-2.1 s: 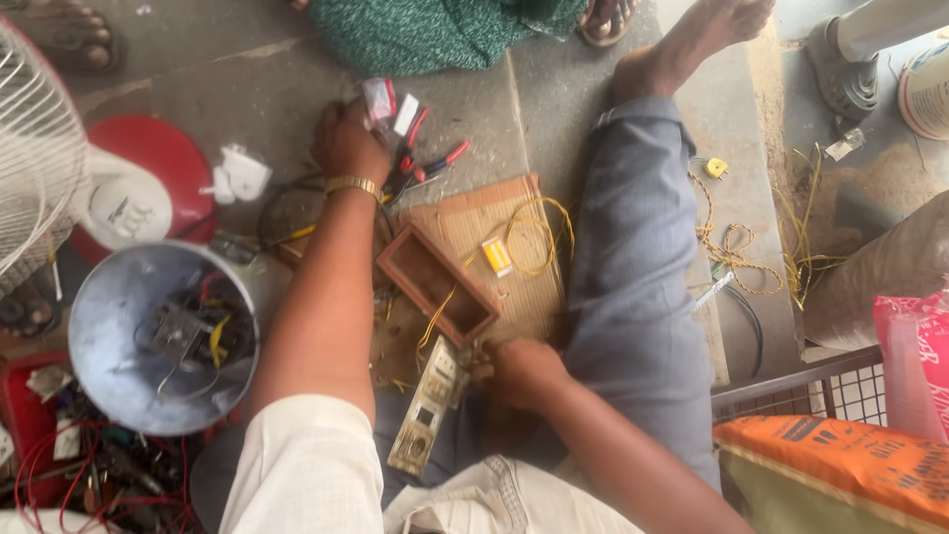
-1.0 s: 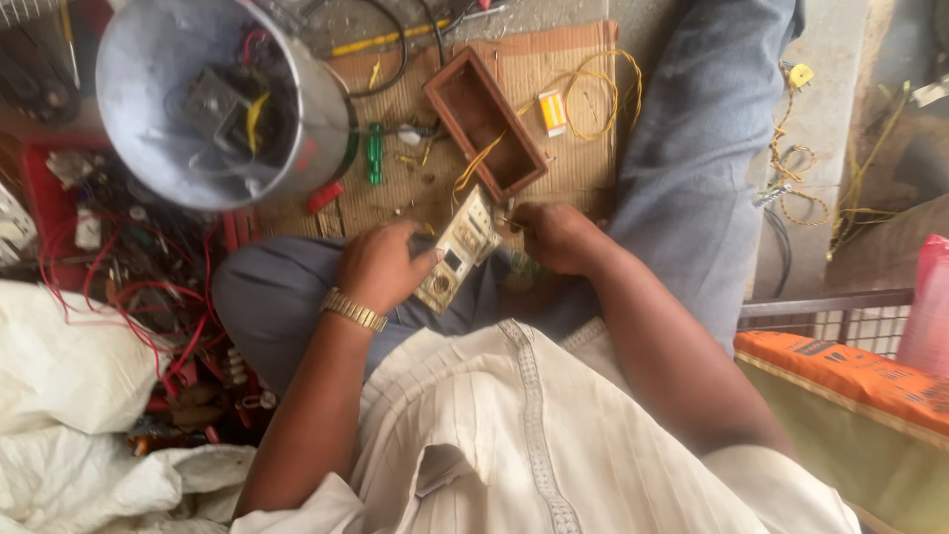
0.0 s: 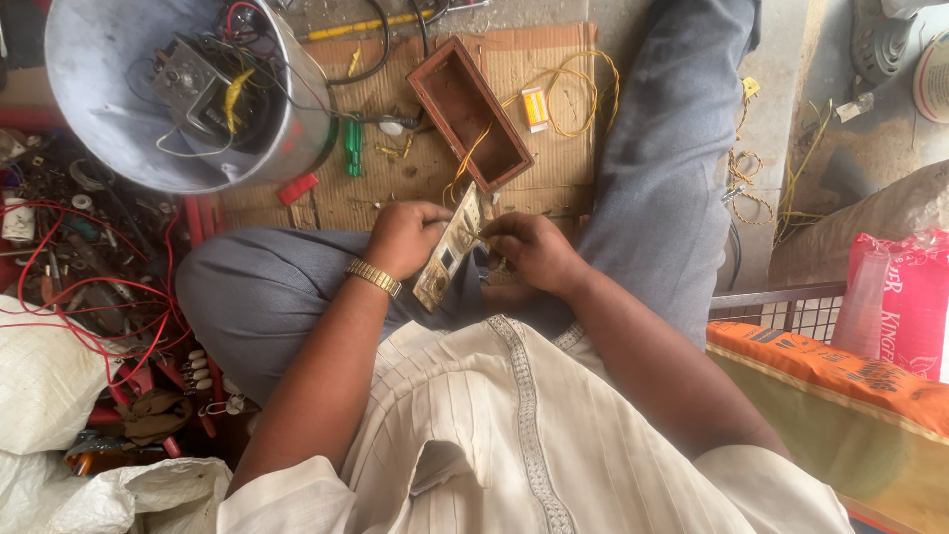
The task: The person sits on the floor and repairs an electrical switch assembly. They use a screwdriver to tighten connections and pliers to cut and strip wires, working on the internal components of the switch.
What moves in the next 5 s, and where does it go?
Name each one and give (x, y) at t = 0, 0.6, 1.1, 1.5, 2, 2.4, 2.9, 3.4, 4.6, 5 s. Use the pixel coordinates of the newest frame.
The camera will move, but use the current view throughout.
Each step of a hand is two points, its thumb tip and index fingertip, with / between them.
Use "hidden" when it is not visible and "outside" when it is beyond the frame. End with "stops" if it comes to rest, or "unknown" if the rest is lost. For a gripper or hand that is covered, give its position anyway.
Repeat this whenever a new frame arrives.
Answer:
thin tester screwdriver: (486, 239) (476, 245) (479, 244) (471, 239) (468, 243) (467, 239) (465, 233) (471, 236) (473, 232) (480, 233)
right hand: (498, 242)/(483, 235) (484, 281)/(479, 259) (494, 255)/(495, 247) (489, 255)/(483, 242) (491, 252)/(481, 240) (489, 246)/(478, 231) (483, 245)/(475, 227) (482, 243)/(474, 224) (490, 243)/(479, 227) (504, 244)/(492, 225)

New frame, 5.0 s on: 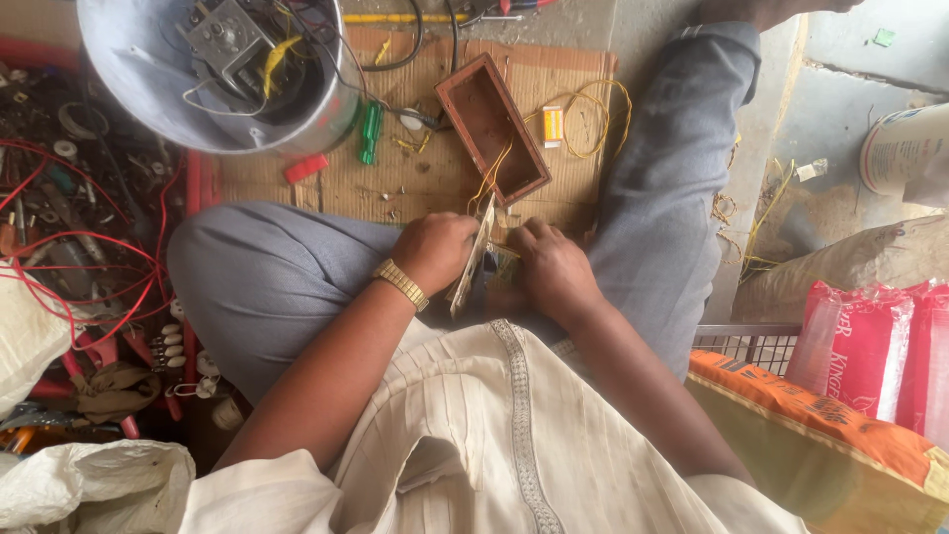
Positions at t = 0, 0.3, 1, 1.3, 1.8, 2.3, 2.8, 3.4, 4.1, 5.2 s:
cream switchboard plate with wires: (473, 255) (482, 255) (487, 256) (491, 258) (477, 255) (476, 254) (458, 251) (445, 253) (444, 253) (453, 257)
thin tester screwdriver: (501, 248) (515, 235) (527, 224) (520, 231) (509, 239) (496, 241) (495, 244) (495, 248) hidden (486, 250)
left hand: (471, 234)/(471, 236) (483, 242)/(479, 239) (476, 232)/(475, 229) (496, 252)/(480, 234) (491, 255)/(476, 235) (485, 255)/(470, 239) (467, 240)/(442, 209) (452, 247)/(450, 209) (451, 249)/(453, 217) (470, 202)/(447, 198)
right hand: (524, 262)/(514, 242) (487, 253)/(499, 244) (504, 245)/(497, 237) (502, 251)/(502, 239) (497, 252)/(500, 234) (491, 243)/(492, 233) (506, 233)/(516, 228) (506, 257)/(500, 243) (494, 264)/(489, 254) (497, 260)/(500, 251)

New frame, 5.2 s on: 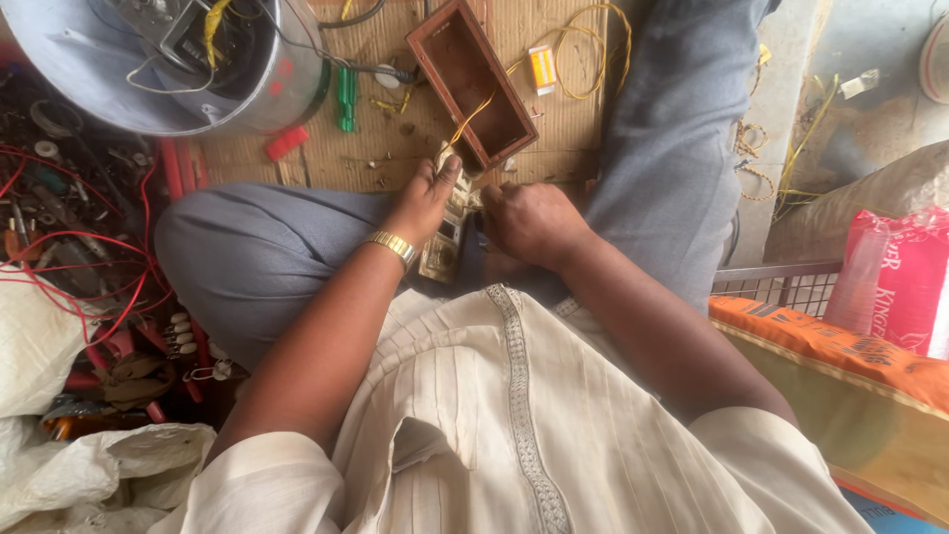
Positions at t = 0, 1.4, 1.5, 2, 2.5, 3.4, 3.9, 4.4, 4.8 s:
cream switchboard plate with wires: (446, 220) (506, 205) (505, 203) (501, 205) (497, 210) (497, 210) (493, 212) (478, 203) (451, 197)
thin tester screwdriver: (477, 208) (525, 157) (525, 156) (519, 152) (513, 157) (511, 159) (508, 165) (497, 182) (494, 180)
left hand: (456, 158)/(436, 157) (481, 220)/(460, 209) (480, 224)/(466, 201) (481, 223)/(463, 197) (474, 228)/(457, 199) (464, 215)/(459, 206) (461, 219)/(456, 200) (493, 218)/(474, 200) (452, 190)/(462, 192)
right hand: (490, 218)/(493, 208) (510, 178)/(492, 184) (510, 177)/(492, 181) (505, 176)/(487, 183) (496, 180)/(481, 186) (495, 182)/(483, 187) (493, 179)/(480, 187) (495, 195)/(485, 186) (480, 209)/(478, 189)

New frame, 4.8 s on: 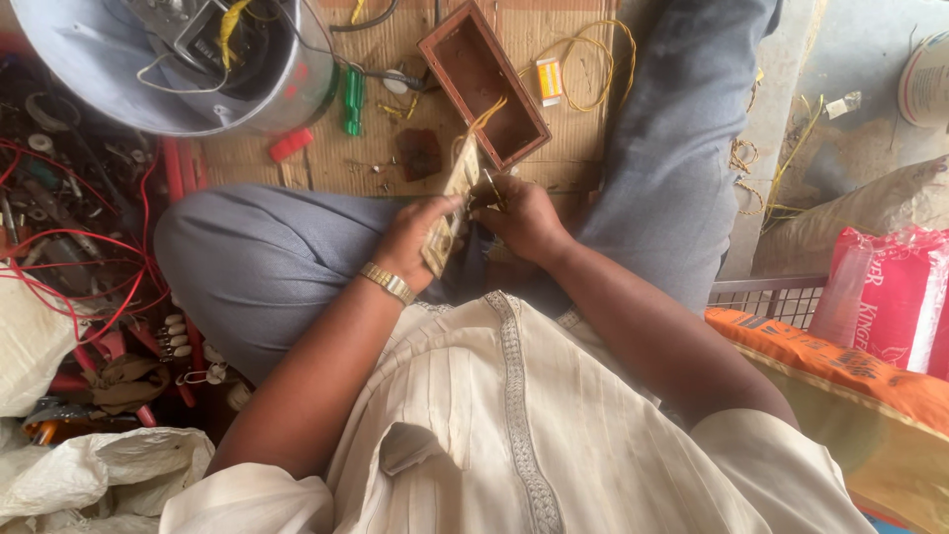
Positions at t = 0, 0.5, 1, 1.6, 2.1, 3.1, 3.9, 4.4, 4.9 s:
cream switchboard plate with wires: (451, 205) (464, 194) (462, 200) (454, 199) (456, 196) (441, 194) (493, 180) (469, 185) (471, 184)
thin tester screwdriver: (492, 188) (505, 176) (505, 179) (492, 206) (490, 209) (491, 200) hidden hidden hidden
left hand: (452, 198)/(461, 200) (469, 211)/(438, 177) (454, 209)/(458, 176) (457, 202)/(456, 182) (455, 202)/(450, 197) (438, 200)/(443, 176) (466, 194)/(461, 159) (442, 181)/(440, 174) (440, 178)/(438, 171)
right hand: (478, 216)/(476, 197) (486, 190)/(484, 193) (489, 196)/(487, 197) (511, 214)/(499, 199) (507, 210)/(499, 201) (514, 215)/(503, 191) (520, 190)/(517, 184) outside outside

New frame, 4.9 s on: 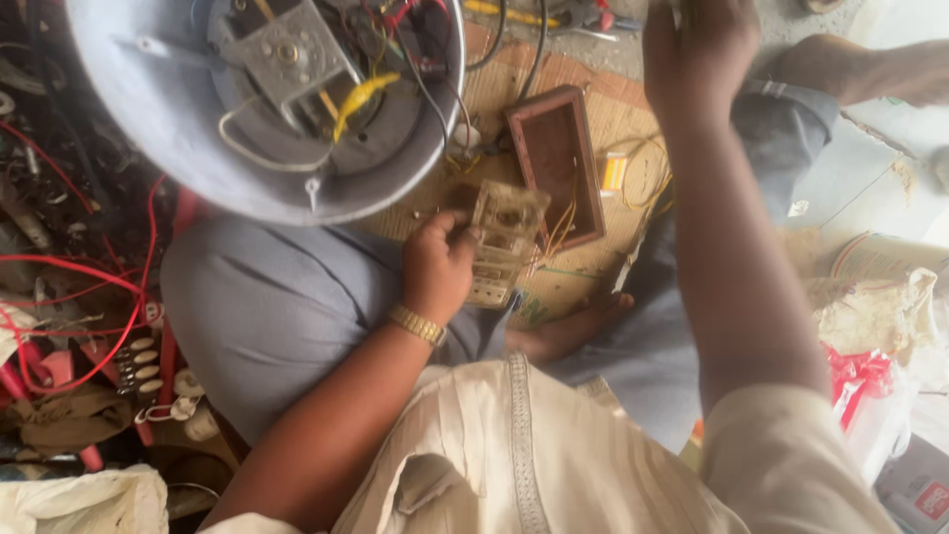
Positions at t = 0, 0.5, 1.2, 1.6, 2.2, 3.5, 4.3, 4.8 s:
cream switchboard plate with wires: (503, 245) (537, 306) (478, 241) (474, 232) (506, 245) (522, 247) (531, 231) (518, 189)
small white switch module: hidden (602, 265) (568, 264) (568, 249) (534, 251) hidden (534, 221) (522, 174)
thin tester screwdriver: hidden (644, 276) (614, 273) (615, 265) (588, 256) hidden hidden hidden
left hand: (474, 230)/(471, 220) (498, 306)/(524, 305) (448, 246)/(443, 232) (448, 219)/(449, 206) (483, 229)/(482, 222) (506, 233)/(502, 228) (519, 223)/(510, 187) (503, 174)/(503, 140)
right hand: outside/(685, 12) (618, 275)/(623, 269) (592, 272)/(594, 264) (588, 263)/(591, 255) (558, 259)/(560, 254) (533, 267)/(509, 257) (548, 233)/(557, 214) (585, 262)/(582, 250)

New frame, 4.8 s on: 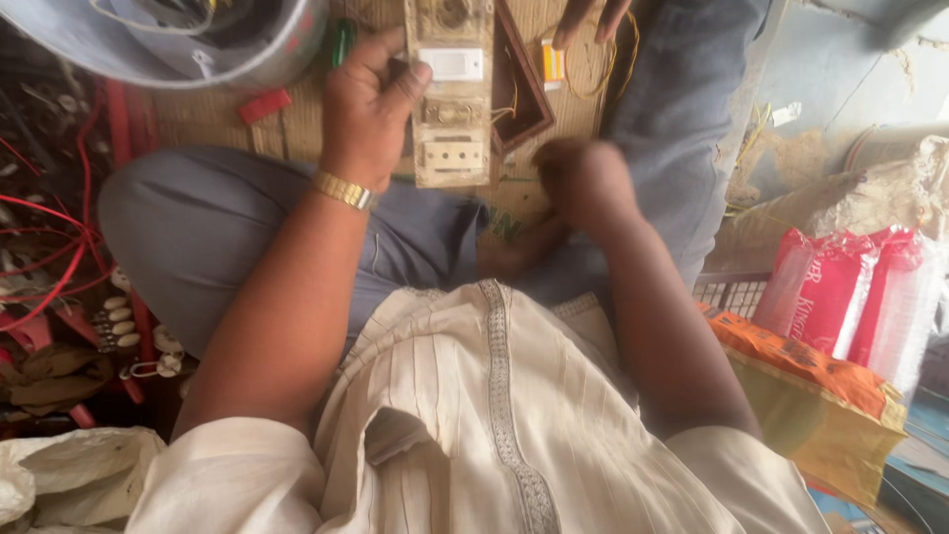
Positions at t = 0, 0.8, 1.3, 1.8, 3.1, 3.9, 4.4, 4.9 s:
cream switchboard plate with wires: (451, 82) (493, 132) (494, 143) (474, 92) (498, 127) (507, 129) (520, 124) (540, 117)
small white switch module: (451, 64) (497, 127) (488, 106) (479, 84) (503, 119) (507, 130) hidden hidden
thin tester screwdriver: hidden (557, 125) (493, 124) hidden (577, 117) (516, 183) (455, 171) (455, 171)
left hand: (430, 65)/(423, 31) (476, 135)/(476, 91) (491, 145)/(496, 106) (457, 94)/(457, 50) (477, 126)/(480, 90) (501, 144)/(487, 112) (429, 90)/(426, 86) (510, 198)/(512, 205)
right hand: (552, 169)/(547, 159) (550, 160)/(549, 159) (500, 136)/(510, 131) (559, 130)/(571, 134) (532, 130)/(534, 125) (490, 202)/(521, 126) (529, 169)/(534, 107) (561, 169)/(562, 100)

